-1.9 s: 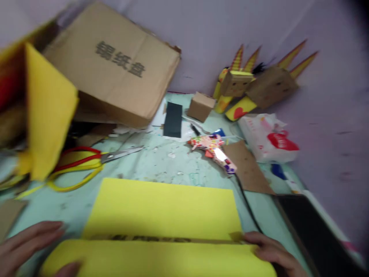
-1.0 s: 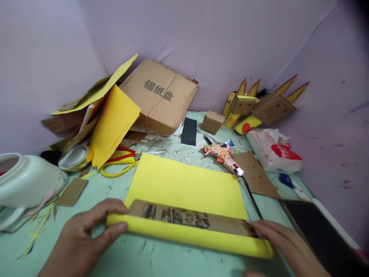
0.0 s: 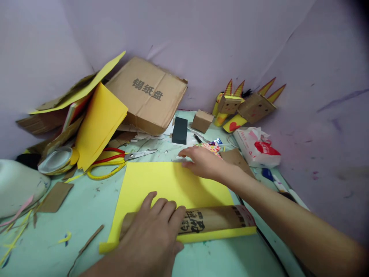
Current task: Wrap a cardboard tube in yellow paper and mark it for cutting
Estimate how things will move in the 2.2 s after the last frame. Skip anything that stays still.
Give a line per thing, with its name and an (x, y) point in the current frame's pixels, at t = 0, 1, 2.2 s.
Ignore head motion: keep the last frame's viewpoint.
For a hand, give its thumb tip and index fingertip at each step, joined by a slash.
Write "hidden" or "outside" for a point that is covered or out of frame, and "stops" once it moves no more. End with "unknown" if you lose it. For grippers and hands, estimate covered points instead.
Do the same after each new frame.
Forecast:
printed brown cardboard tube: (190, 222) (200, 232) (180, 228)
yellow paper sheet: (173, 192) (170, 183) (176, 195)
left hand: (175, 239)/(186, 214) (206, 218)/(202, 227) (129, 245)/(139, 215)
right hand: (185, 163)/(180, 158) (178, 167)/(176, 164) (254, 240)/(252, 200)

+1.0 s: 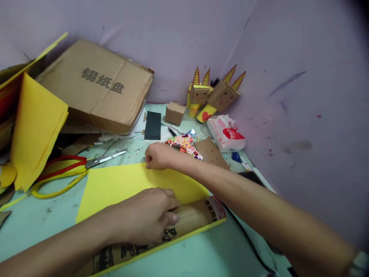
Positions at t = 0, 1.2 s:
printed brown cardboard tube: (170, 231) (153, 230)
yellow paper sheet: (141, 185) (148, 196)
left hand: (176, 215)/(173, 225) (92, 267)/(102, 230)
right hand: (150, 167)/(149, 163) (223, 223)/(220, 186)

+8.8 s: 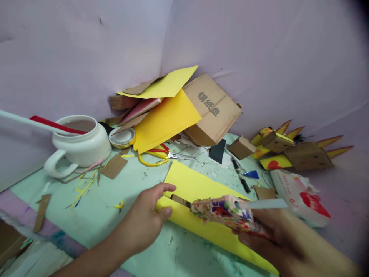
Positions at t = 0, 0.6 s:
printed brown cardboard tube: (186, 203) (175, 200)
yellow paper sheet: (205, 196) (195, 214)
colorful patterned hot glue gun: (228, 212) (204, 202)
right hand: (231, 224)/(247, 244) (215, 216)/(221, 232)

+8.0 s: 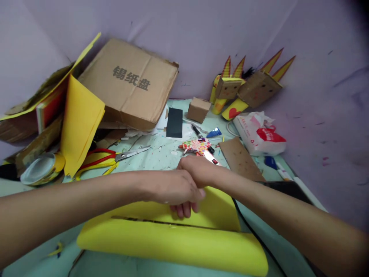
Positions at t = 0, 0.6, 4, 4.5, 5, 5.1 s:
yellow paper sheet: (167, 217) (166, 225) (173, 223) (169, 223) (175, 214) (175, 215)
left hand: (206, 197)/(197, 213) (198, 244)/(201, 246) unknown

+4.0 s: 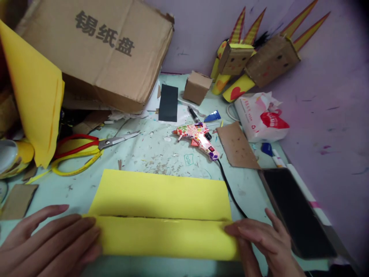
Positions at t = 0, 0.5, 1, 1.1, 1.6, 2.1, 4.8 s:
right hand: (240, 239)/(235, 235) (240, 238)/(226, 237) unknown

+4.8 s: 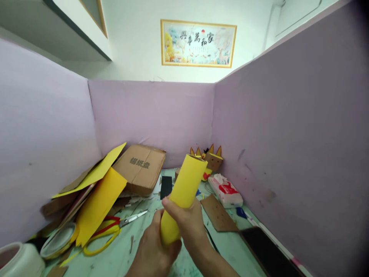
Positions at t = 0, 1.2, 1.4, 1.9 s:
yellow paper sheet: (182, 196) (189, 226) (185, 212) (185, 235)
left hand: (181, 234)/(175, 216) (192, 250)/(195, 241) (179, 252)/(181, 235) (172, 218)/(162, 208)
right hand: (161, 204)/(167, 203) (204, 196)/(192, 178) (196, 190)/(189, 171) (192, 180)/(180, 182)

